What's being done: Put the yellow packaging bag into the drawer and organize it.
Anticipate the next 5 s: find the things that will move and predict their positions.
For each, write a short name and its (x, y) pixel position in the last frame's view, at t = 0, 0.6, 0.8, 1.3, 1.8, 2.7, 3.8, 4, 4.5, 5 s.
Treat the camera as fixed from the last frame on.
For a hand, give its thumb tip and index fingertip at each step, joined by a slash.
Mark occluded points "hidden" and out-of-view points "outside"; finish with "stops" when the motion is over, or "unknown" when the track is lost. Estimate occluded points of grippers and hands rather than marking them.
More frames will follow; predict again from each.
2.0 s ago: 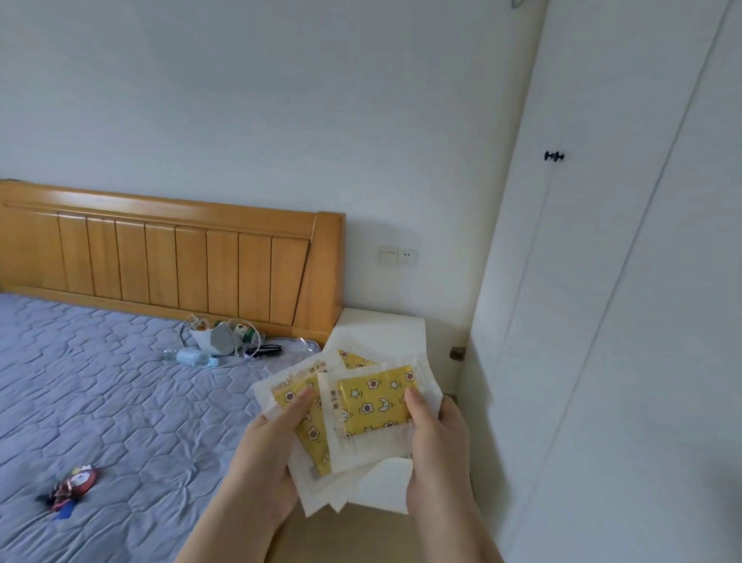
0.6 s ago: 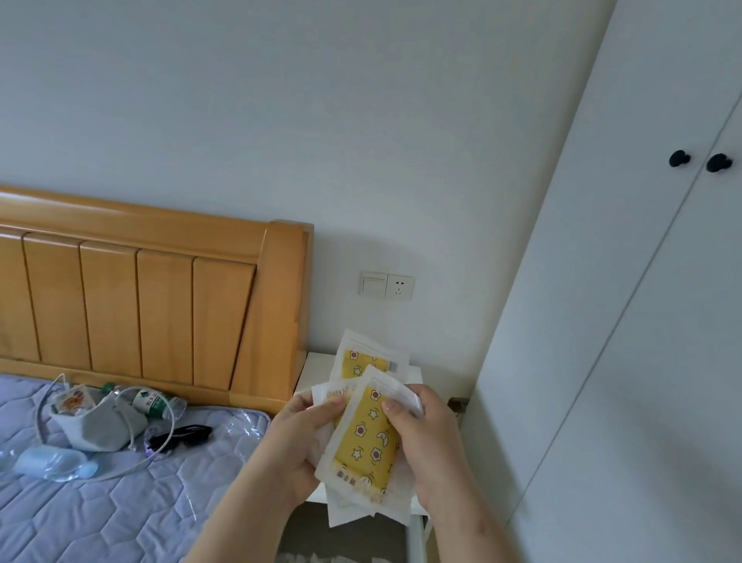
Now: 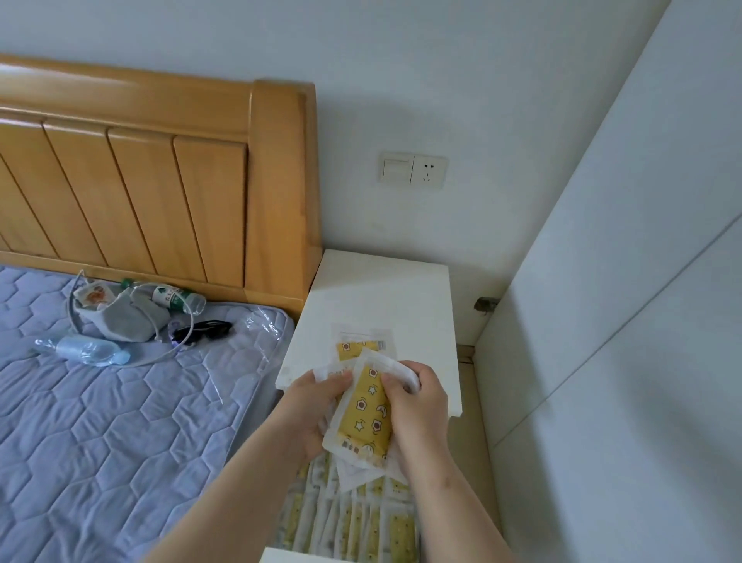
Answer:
bunch of yellow packets: (363, 412) (351, 455) (345, 455) (346, 440) (343, 441) (343, 412) stops
left hand: (353, 377)/(359, 375) (345, 431)/(342, 431) (340, 436)/(333, 434) (336, 423)/(332, 415) (338, 413)/(346, 419) (335, 399)/(324, 379) (337, 412)/(338, 392) (345, 413)/(340, 391) (346, 427)/(343, 398) (342, 415)/(340, 397)
right hand: (387, 368)/(390, 360) (370, 433)/(366, 431) (360, 433)/(358, 436) (355, 427)/(354, 420) (351, 423)/(350, 418) (366, 407)/(372, 394) (353, 416)/(365, 390) (353, 417)/(358, 399) (359, 414)/(367, 399) (348, 413)/(360, 398)

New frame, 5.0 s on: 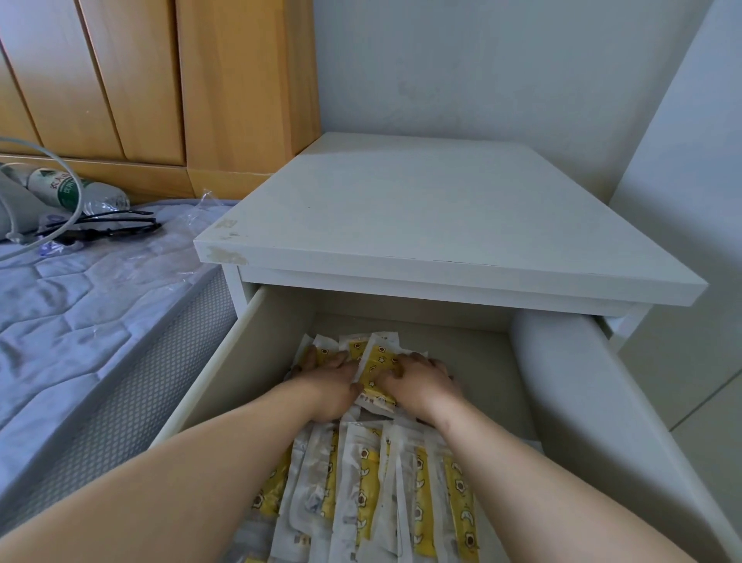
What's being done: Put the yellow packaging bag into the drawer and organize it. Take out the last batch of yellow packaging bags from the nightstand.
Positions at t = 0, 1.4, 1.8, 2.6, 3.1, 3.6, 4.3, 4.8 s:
bunch of yellow packets: (370, 369) (374, 379) (375, 389) (369, 371) (369, 371) hidden hidden hidden
left hand: (363, 378)/(357, 351) (363, 381)/(360, 347) (350, 371)/(346, 334) outside/(589, 267) unknown
right hand: (375, 370)/(395, 351) (360, 405)/(377, 358) (391, 387)/(405, 362) unknown

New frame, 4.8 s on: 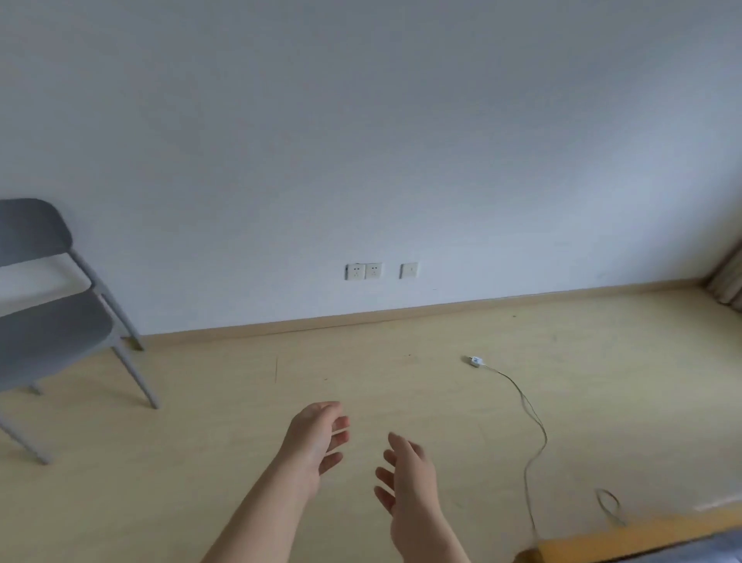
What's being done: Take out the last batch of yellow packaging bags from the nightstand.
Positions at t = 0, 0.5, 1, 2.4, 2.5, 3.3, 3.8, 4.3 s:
left hand: (339, 403)/(344, 404) (469, 250)/(472, 252) (555, 223)/(558, 228) outside outside outside outside outside
right hand: (388, 437)/(386, 442) (489, 273)/(487, 274) (571, 241)/(569, 242) outside outside outside outside outside

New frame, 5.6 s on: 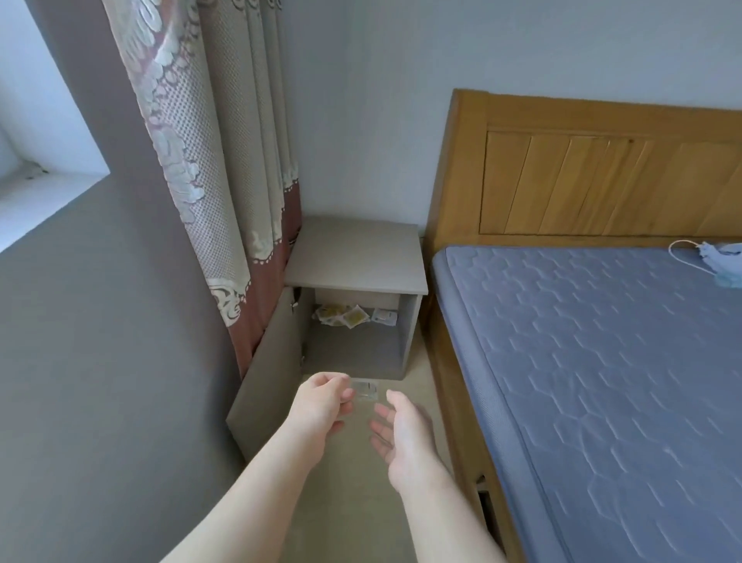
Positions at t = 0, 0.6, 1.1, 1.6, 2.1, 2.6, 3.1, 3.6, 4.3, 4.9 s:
yellow and white packet: (364, 390) (364, 390) (364, 390) (356, 390) (365, 396) (352, 358) (347, 353) (341, 350) (341, 355) (352, 372)
yellow and white packet: (384, 317) (384, 317) (384, 317) (384, 317) (384, 317) (384, 317) (384, 317) (359, 314) (361, 352) (350, 365)
pair of yellow packets: (354, 317) (354, 317) (354, 317) (354, 317) (354, 317) (354, 317) (354, 317) (352, 317) (353, 333) (353, 333)
left hand: (342, 382)/(352, 380) (356, 295)/(361, 292) (344, 359)/(346, 359) (341, 384)/(340, 384) (339, 374)/(343, 373) (325, 353)/(328, 347) (349, 356)/(343, 344) (342, 354)/(336, 343) (343, 354)/(334, 353) (346, 357)/(355, 359)
right hand: (388, 396)/(383, 395) (389, 300)/(385, 300) (366, 355)/(365, 353) (365, 398)/(355, 379) (381, 411)/(373, 399) (349, 353)/(355, 356) (376, 332)/(383, 322) (353, 313)/(360, 309) (350, 367)/(349, 353) (356, 372)/(348, 359)

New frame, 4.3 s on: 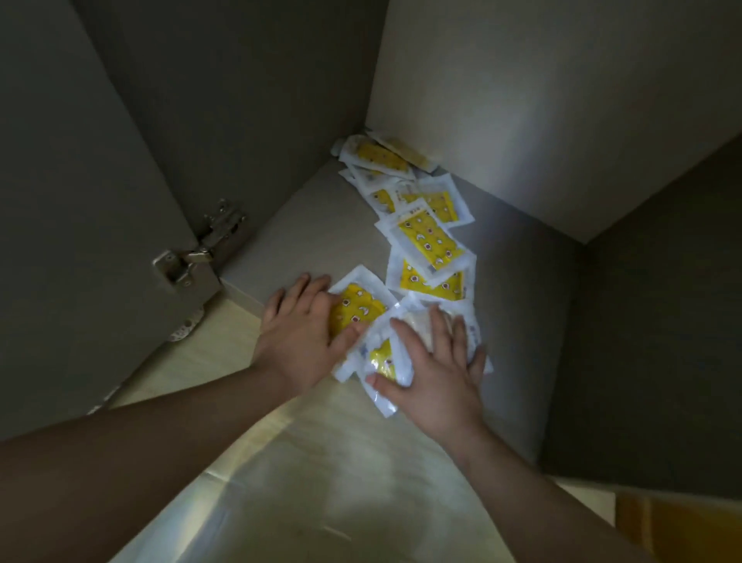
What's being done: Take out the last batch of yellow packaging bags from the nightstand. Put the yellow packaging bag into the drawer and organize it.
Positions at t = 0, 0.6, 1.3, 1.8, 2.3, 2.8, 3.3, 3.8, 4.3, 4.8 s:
yellow and white packet: (357, 312) (363, 398) (328, 344) (320, 343) (346, 346) (356, 356) (321, 494) hidden hidden hidden
yellow and white packet: (431, 337) (367, 371) (335, 305) (330, 299) (365, 302) (386, 304) (355, 408) hidden hidden hidden
pair of yellow packets: (430, 255) (430, 255) (411, 286) (455, 304) (396, 324) (393, 310) (378, 405) hidden hidden hidden
left hand: (361, 322)/(343, 289) (366, 337)/(393, 369) (323, 290)/(319, 291) (312, 291)/(312, 289) (337, 281)/(350, 282) (360, 295)/(353, 290) (318, 391)/(314, 399) unknown
right hand: (365, 380)/(388, 313) (379, 400)/(374, 336) (368, 343)/(401, 280) (460, 317)/(463, 315) (405, 315)/(400, 310) (379, 303)/(383, 290) (358, 403)/(361, 389) unknown

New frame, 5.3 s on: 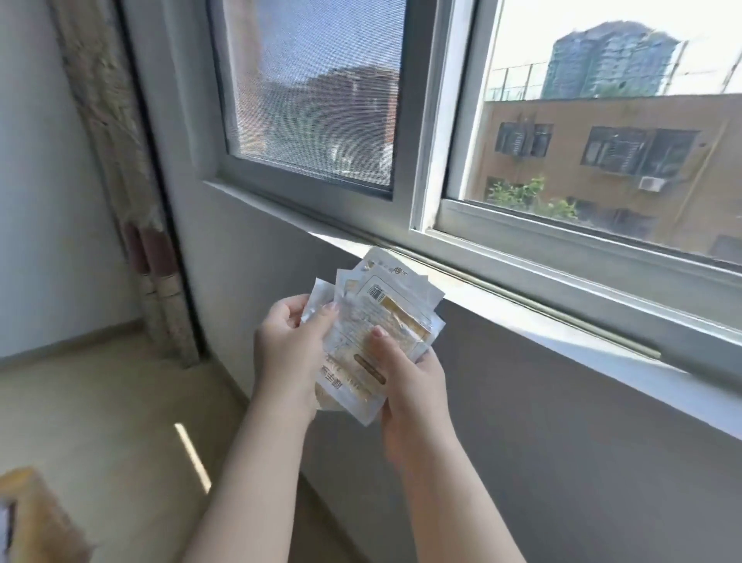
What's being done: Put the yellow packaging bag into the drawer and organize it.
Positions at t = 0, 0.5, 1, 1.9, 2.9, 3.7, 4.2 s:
yellow and white packet: (330, 354) (247, 294) (119, 237) outside outside outside hidden
yellow and white packet: (368, 329) (265, 269) (132, 218) outside outside outside hidden
pair of yellow packets: (378, 346) (275, 278) (142, 224) outside outside outside hidden
left hand: (334, 301)/(325, 295) (238, 264)/(234, 255) (107, 218)/(105, 215) outside outside unknown
right hand: (367, 332)/(370, 317) (269, 269)/(267, 264) (138, 214)/(135, 210) outside outside outside unknown

